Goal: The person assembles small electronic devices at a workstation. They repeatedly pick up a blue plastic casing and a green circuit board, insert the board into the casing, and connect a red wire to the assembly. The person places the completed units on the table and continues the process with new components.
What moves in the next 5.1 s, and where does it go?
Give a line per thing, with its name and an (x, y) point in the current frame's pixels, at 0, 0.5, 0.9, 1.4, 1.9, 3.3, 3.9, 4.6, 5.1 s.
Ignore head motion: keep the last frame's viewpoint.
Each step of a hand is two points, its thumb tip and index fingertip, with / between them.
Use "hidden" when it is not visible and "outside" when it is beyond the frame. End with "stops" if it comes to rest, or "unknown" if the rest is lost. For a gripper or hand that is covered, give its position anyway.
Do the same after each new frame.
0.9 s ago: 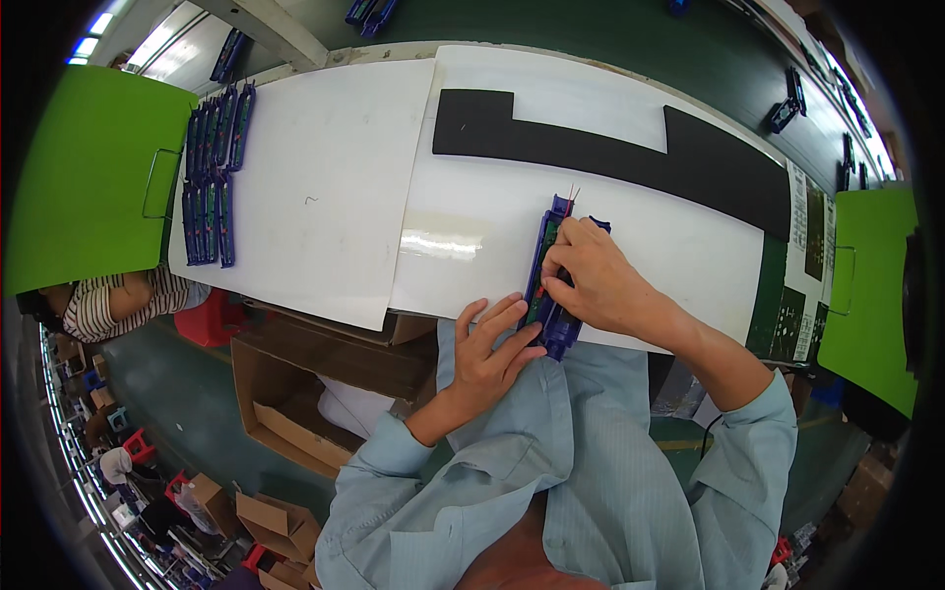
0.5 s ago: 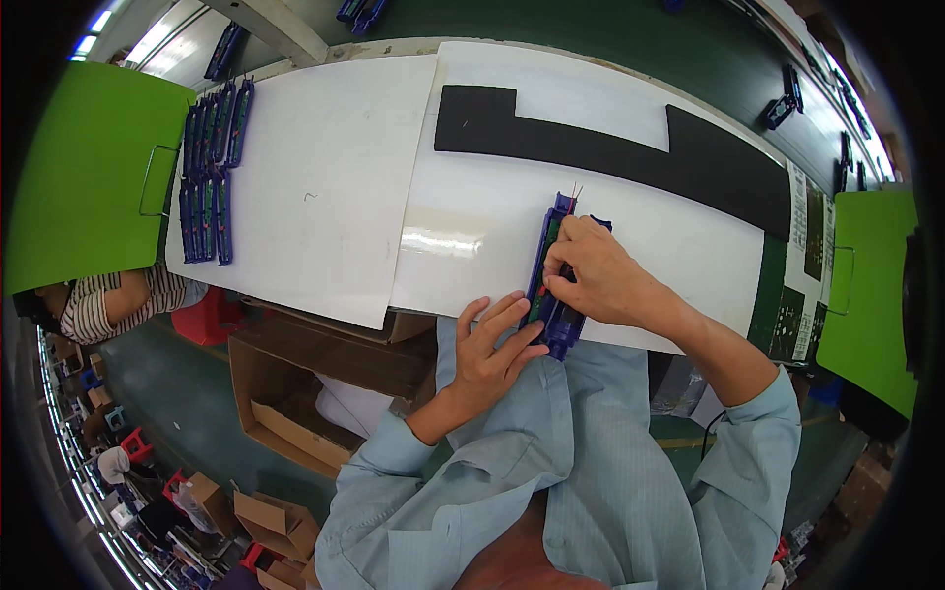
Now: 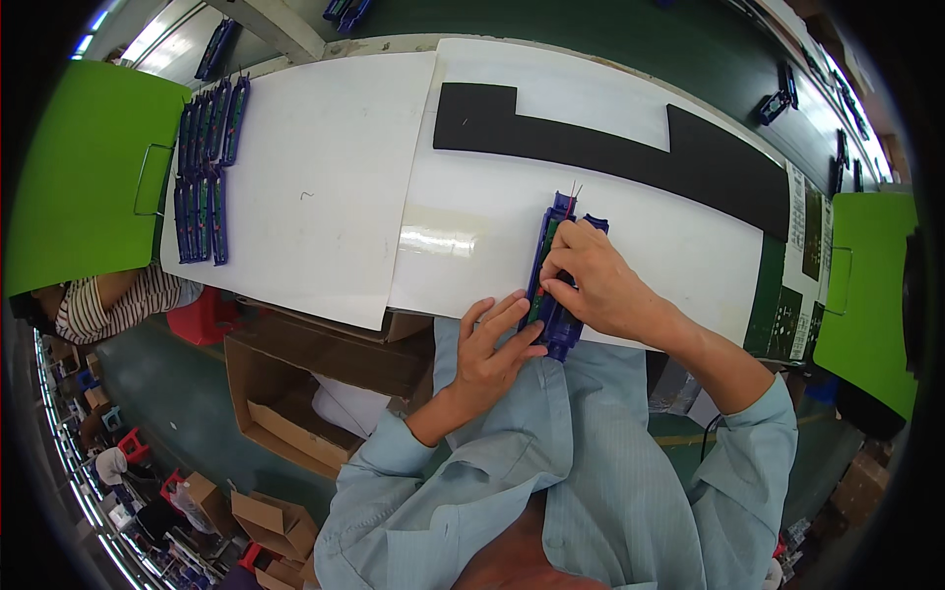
blue casing with green circuit board: (546, 261) (552, 251) (615, 243) outside stops
blue casing with battery: (571, 295) (581, 291) (645, 270) outside stops
blue casing with battery: outside outside outside outside outside (599, 246) stops
blue casing with green circuit board: (220, 215) (220, 215) (220, 215) (220, 215) (220, 215) (220, 215) (220, 215) (530, 240) (532, 241)
small black foam pad: hidden hidden hidden hidden hidden hidden (519, 92) (605, 262) (597, 268)
left hand: (541, 350)/(540, 325) (535, 352)/(532, 324) (531, 338)/(530, 316) (578, 125)/(583, 82) (578, 207)/(606, 175) (525, 157)/(512, 114) (531, 152)/(508, 108) (572, 327)/(594, 304) (571, 329)/(594, 305)
right hand: (550, 285)/(555, 282) (582, 280)/(593, 238) (558, 334)/(563, 257) (616, 14)/outside (641, 10)/(650, 2) (586, 104)/(579, 77) (515, 90)/(525, 84) (611, 254)/(613, 251) (602, 257)/(608, 248)

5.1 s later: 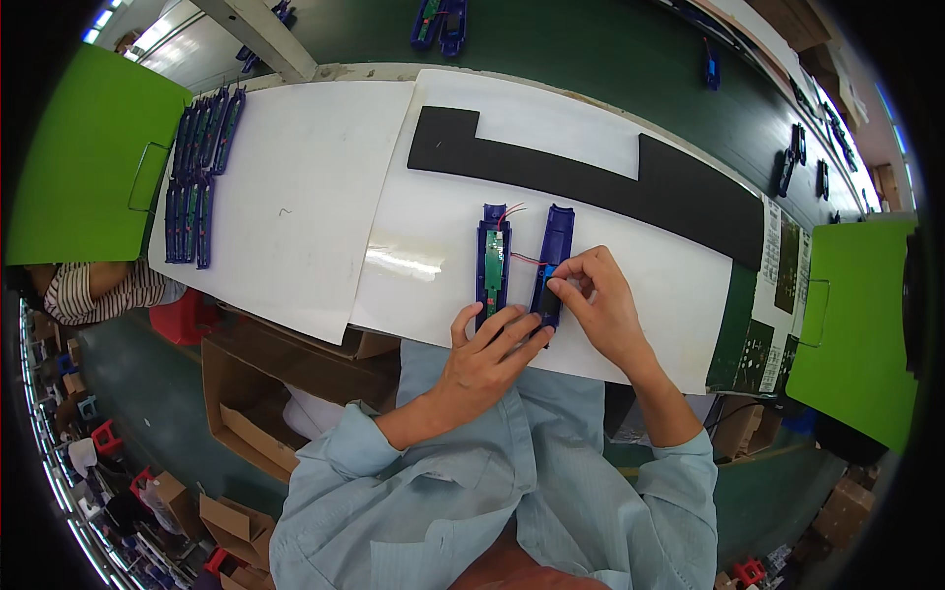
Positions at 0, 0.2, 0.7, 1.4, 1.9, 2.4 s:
blue casing with battery: (552, 271) (552, 271) (552, 272) (538, 288) (523, 292) (528, 294)
left hand: (522, 355)/(544, 332) (519, 356)/(545, 332) (511, 303)/(518, 272) (513, 297)/(505, 287) (487, 318)/(486, 296) (499, 305)/(499, 295)
right hand: (554, 286)/(561, 276) (553, 289)/(563, 273) (540, 270)/(544, 261) (521, 289)/(522, 283) (503, 293)/(504, 286) (511, 291)/(512, 284)

